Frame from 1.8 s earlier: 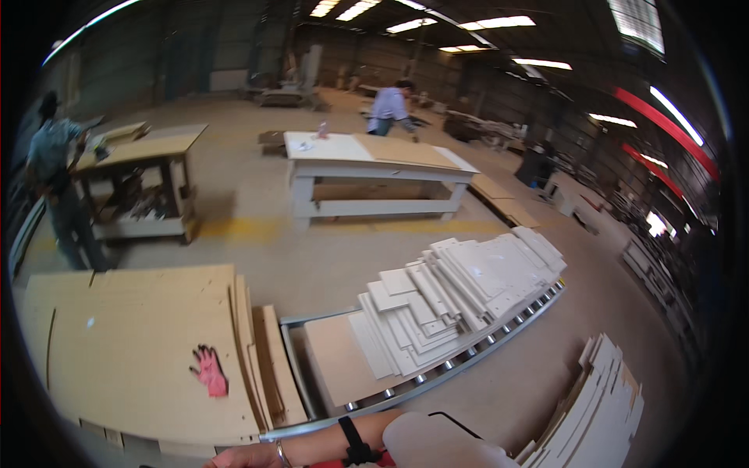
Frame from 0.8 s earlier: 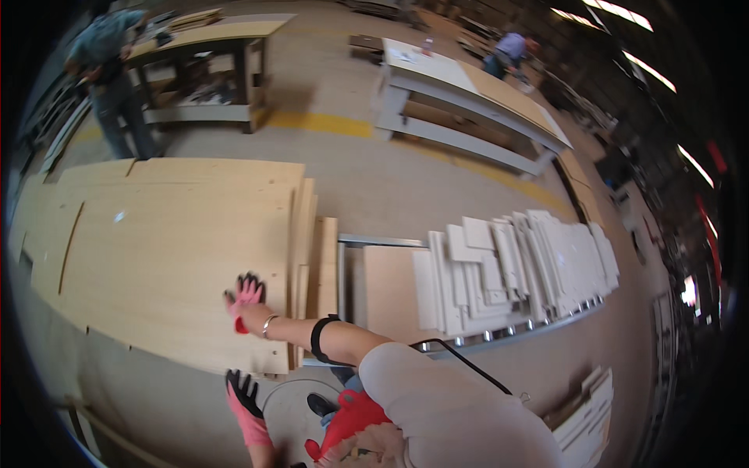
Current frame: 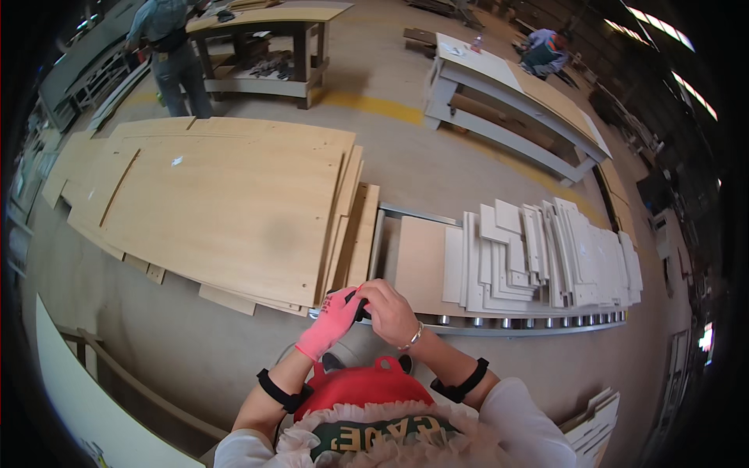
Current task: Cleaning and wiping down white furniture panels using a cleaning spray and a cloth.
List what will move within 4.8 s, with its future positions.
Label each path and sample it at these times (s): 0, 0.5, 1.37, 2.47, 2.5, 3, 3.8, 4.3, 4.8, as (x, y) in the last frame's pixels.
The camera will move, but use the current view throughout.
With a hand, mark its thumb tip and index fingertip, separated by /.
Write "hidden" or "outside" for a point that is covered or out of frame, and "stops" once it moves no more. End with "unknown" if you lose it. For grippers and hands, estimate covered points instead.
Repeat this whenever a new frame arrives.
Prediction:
left hand: (359, 298)/(363, 295) (470, 324)/(466, 327) (550, 392)/(545, 387) (543, 364)/(537, 366) (549, 349)/(543, 352) (563, 327)/(562, 324) (558, 357)/(568, 348) (550, 350)/(542, 360) (540, 380)/(537, 376)
right hand: (369, 307)/(360, 296) (470, 343)/(467, 335) (547, 354)/(550, 340) (571, 310)/(571, 304) (572, 311)/(575, 305) (569, 313)/(600, 294) (538, 315)/(551, 289) (552, 325)/(536, 313) (483, 340)/(488, 336)

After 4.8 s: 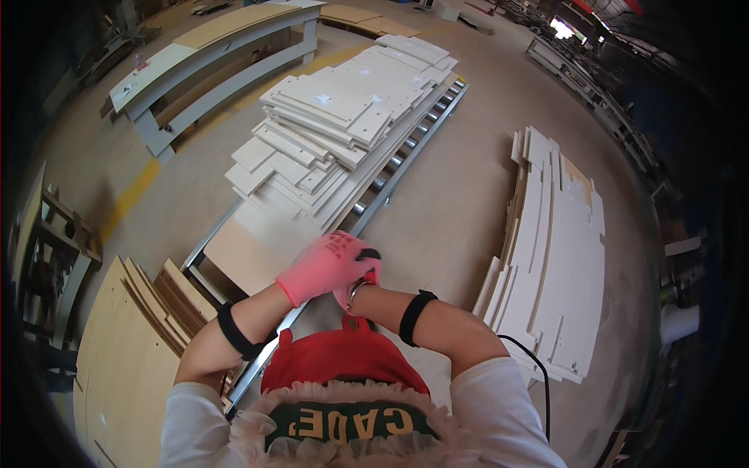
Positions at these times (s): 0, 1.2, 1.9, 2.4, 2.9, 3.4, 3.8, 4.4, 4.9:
stack of white panels: (322, 116) (322, 116) (322, 116) (322, 116) (322, 116) (322, 116) (313, 125) (305, 142) (313, 146)
white grooved panel with label: (325, 101) (325, 101) (325, 101) (325, 101) (325, 101) (325, 101) (315, 109) (307, 128) (320, 134)
left hand: (370, 268)/(369, 264) (357, 175)/(370, 173) (431, 115)/(399, 116) (401, 97)/(381, 95) (310, 80)/(321, 69) (289, 161)/(287, 165) (290, 163)/(301, 162) (293, 196)/(297, 197) (315, 194)/(321, 196)
right hand: (326, 267)/(326, 258) (412, 140)/(376, 122) (468, 77)/(413, 61) (376, 95)/(380, 56) (380, 66)/(366, 68) (365, 112)/(359, 109) (356, 136)/(350, 141) (360, 152)/(355, 156) (370, 153)/(362, 166)

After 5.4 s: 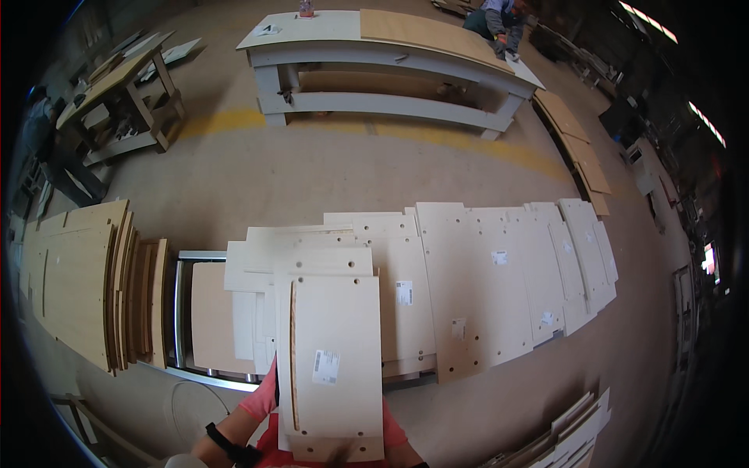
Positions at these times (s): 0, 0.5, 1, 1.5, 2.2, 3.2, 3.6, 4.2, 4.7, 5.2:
stack of white panels: (330, 349) (333, 345) (324, 368) (263, 427) outside hidden hidden hidden hidden hidden
white grooved panel with label: (336, 360) (336, 364) (332, 389) (269, 439) outside hidden hidden hidden hidden hidden
left hand: (283, 350)/(305, 356) (273, 352)/(307, 353) (275, 385)/(315, 379) (236, 467)/(245, 443) outside unknown
right hand: (383, 372)/(352, 375) (392, 347)/(365, 341) (392, 363)/(367, 360) (315, 418)/(310, 417) unknown

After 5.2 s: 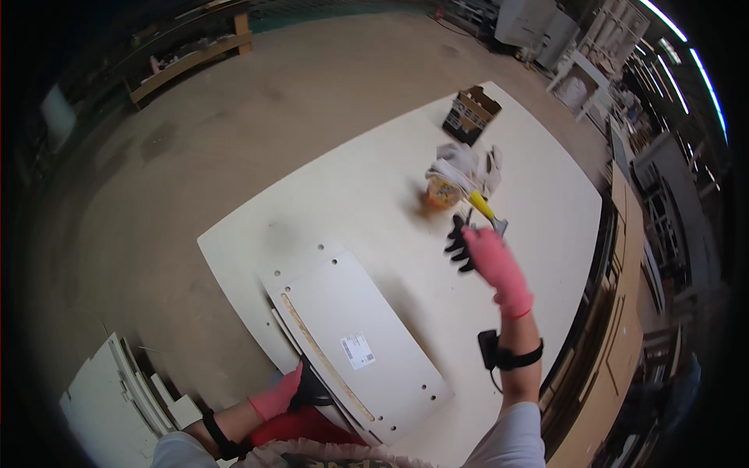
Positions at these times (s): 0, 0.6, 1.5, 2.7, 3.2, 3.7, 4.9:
stack of white panels: (353, 345) (360, 339) (369, 330) stops
white grooved panel with label: (357, 345) (370, 331) (380, 327) stops
small beige cloth: (490, 170) (490, 170) (490, 170) (552, 218) (379, 320) (374, 326) (259, 285)
left hand: (306, 360)/(324, 363) (326, 358)/(340, 376) (342, 297)/(364, 270) (345, 270)/(361, 238) (297, 319)/(307, 281) (286, 309)/(290, 264) (229, 242)/(242, 214)
right hand: (457, 238)/(457, 256) (485, 377)/(465, 368) (493, 407)/(521, 402) (550, 260)/(550, 244) (383, 335)/(428, 303) (382, 343)/(398, 314) (263, 326)/(263, 303)

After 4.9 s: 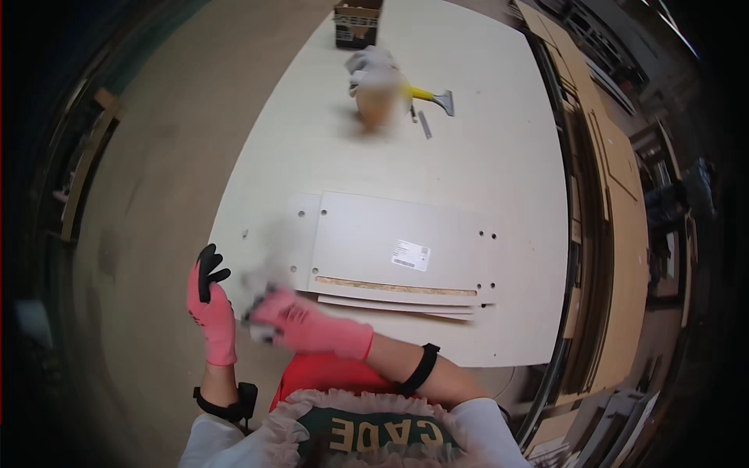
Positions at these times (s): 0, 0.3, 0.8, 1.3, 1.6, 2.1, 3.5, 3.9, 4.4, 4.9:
small beige cloth: (267, 298) (306, 277) (429, 190) (429, 181) stops
light grey cloth: (374, 70) (374, 70) (374, 70) (354, 76) (408, 53) (429, 83) (505, 224) (542, 303) (454, 273) (446, 286)
plastic bottle of yellow cleaner: (376, 108) (376, 108) (376, 108) (353, 106) (362, 86) (355, 87) (390, 144) (378, 157) stops
left hand: (215, 286)/(206, 253) (198, 285)/(188, 244) (270, 138)/(275, 124) (350, 126)/(332, 100) (370, 108)/(339, 82) (358, 102)/(344, 83) (380, 159)/(385, 129) (359, 172)/(367, 142) (399, 262)/(403, 223) (396, 264)/(401, 223)
right hand: (298, 329)/(282, 310) (346, 281)/(318, 247) (438, 194)/(433, 157) (363, 82)/(349, 65) (414, 55)/(407, 49) (440, 71)/(430, 77) (524, 230)/(543, 216) (576, 314)/(571, 288) (438, 300)/(465, 271) (416, 299)/(443, 270)

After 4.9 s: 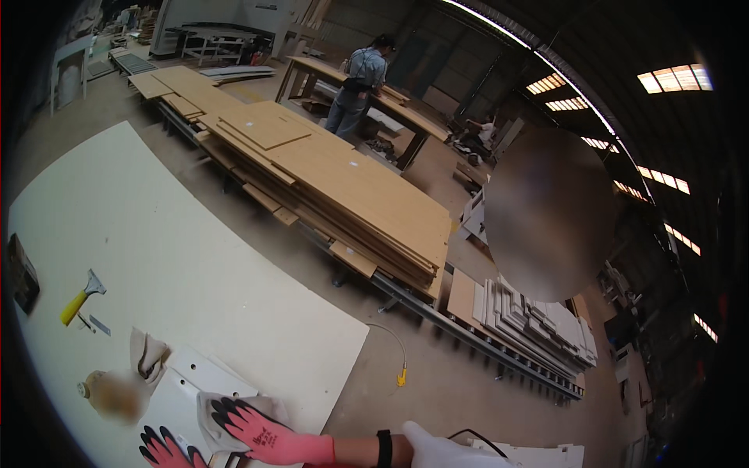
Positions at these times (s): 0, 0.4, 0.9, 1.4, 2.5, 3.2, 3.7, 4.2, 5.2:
white grooved panel with label: (201, 424) (201, 424) (201, 424) (201, 424) (201, 424) (201, 424) (187, 437) (143, 448) (206, 434)
light grey cloth: (234, 419) (192, 385) (151, 432) (177, 382) outside (240, 447) (289, 381) (310, 377) (294, 376)
left hand: (195, 451)/(161, 428) (197, 454)/(161, 434) outside outside outside/(142, 450) outside/(156, 449) outside/(201, 461) unknown
right hand: (235, 448)/(217, 415) (172, 414)/(160, 382) (171, 463)/(143, 436) (185, 410)/(161, 379) outside outside/(242, 442) (295, 386)/(288, 385) (323, 373)/(315, 336) (322, 350)/(291, 334)

